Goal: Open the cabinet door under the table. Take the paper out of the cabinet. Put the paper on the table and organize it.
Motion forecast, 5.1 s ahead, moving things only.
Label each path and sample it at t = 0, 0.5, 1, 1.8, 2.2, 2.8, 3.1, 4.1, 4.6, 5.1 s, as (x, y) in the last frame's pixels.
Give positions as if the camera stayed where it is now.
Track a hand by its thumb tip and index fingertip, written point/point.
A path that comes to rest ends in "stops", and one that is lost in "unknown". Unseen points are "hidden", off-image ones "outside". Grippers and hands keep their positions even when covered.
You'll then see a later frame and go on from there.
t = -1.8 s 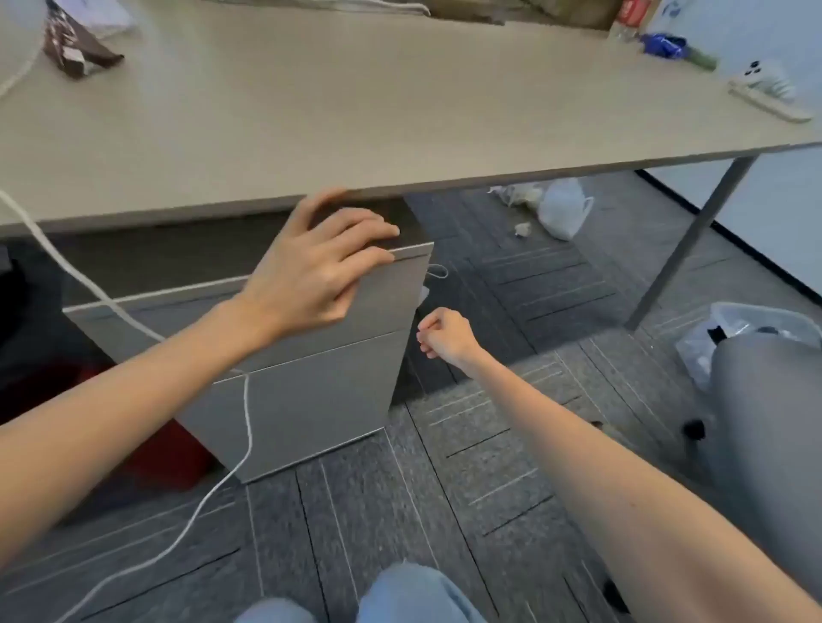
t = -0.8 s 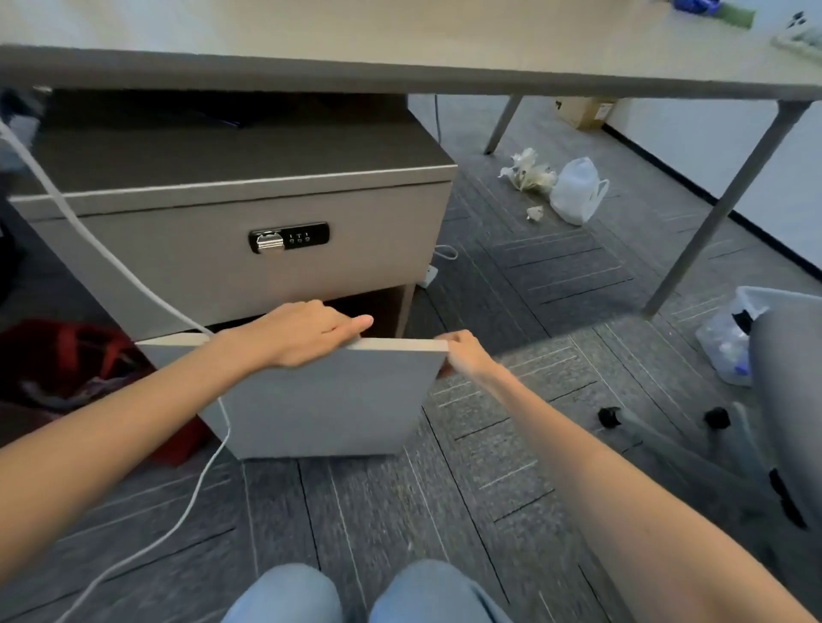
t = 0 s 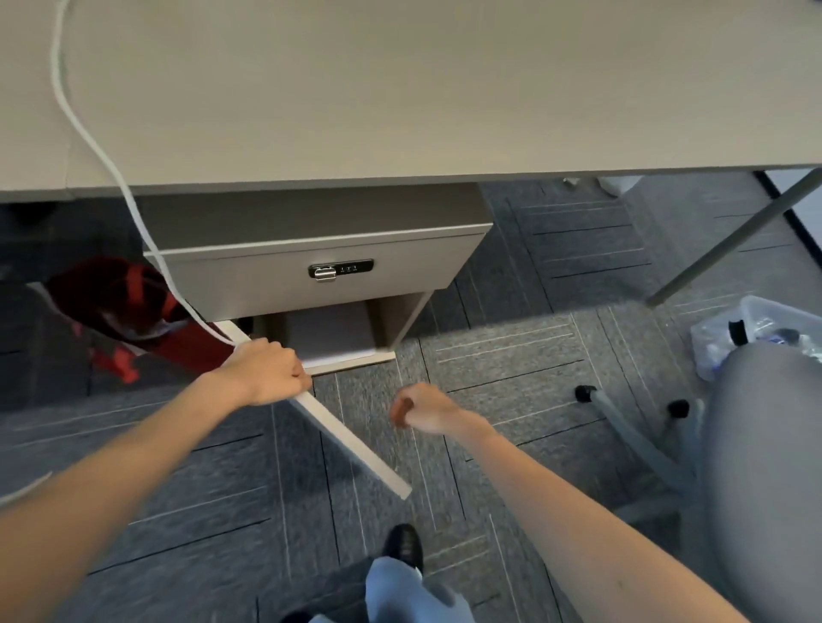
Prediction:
gray cabinet door: (315, 414) (250, 479) (236, 393) stops
stack of white paper: (329, 334) (329, 334) (329, 334) (329, 334) (329, 328) (329, 327) (330, 325) (356, 349) (465, 399) outside
left hand: (307, 374)/(286, 388) (265, 399)/(265, 398) (278, 361)/(276, 354) (308, 335)/(303, 321) (313, 351)/(300, 350) (312, 341)/(304, 342) (313, 346)/(314, 341) (318, 375)/(312, 367) (377, 436)/(372, 406) (783, 400)/(742, 336)
right hand: (411, 414)/(390, 421) (376, 377)/(360, 385) (373, 368)/(361, 368) (367, 338)/(367, 337) (365, 350)/(369, 351) (365, 347)/(369, 352) (367, 347)/(370, 346) (401, 368)/(409, 360) (514, 455)/(507, 436) outside

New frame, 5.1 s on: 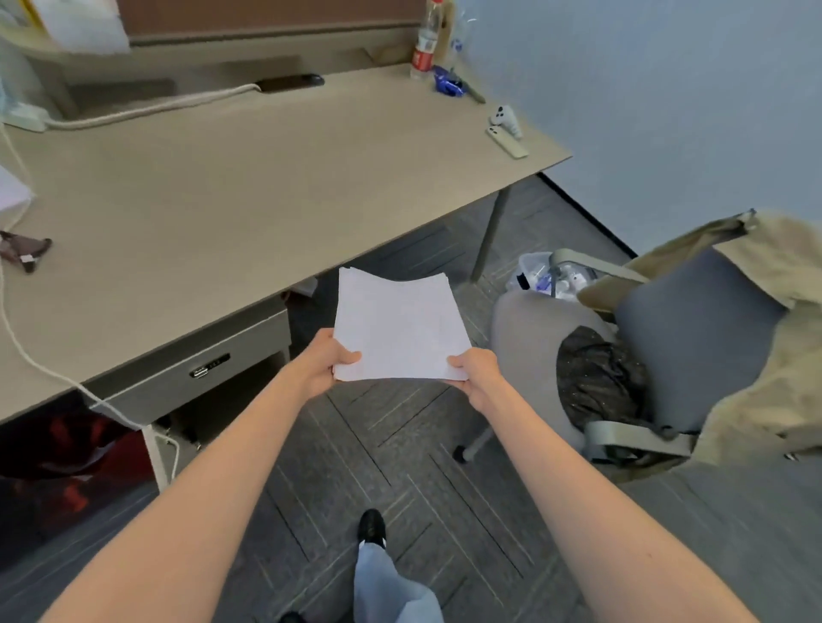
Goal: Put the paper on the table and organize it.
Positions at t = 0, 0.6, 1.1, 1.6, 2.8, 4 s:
stack of white paper: (399, 326) (442, 158) (362, 78) (313, 60) (313, 80) (280, 104)
left hand: (359, 359)/(360, 338) (399, 201)/(384, 168) (318, 127)/(317, 103) (273, 69)/(277, 66) (294, 86)/(291, 73) (246, 154)/(251, 154)
right hand: (448, 364)/(447, 355) (484, 221)/(484, 210) (394, 108)/(386, 117) (339, 82)/(336, 82) (340, 76)/(337, 74) (302, 83)/(302, 83)

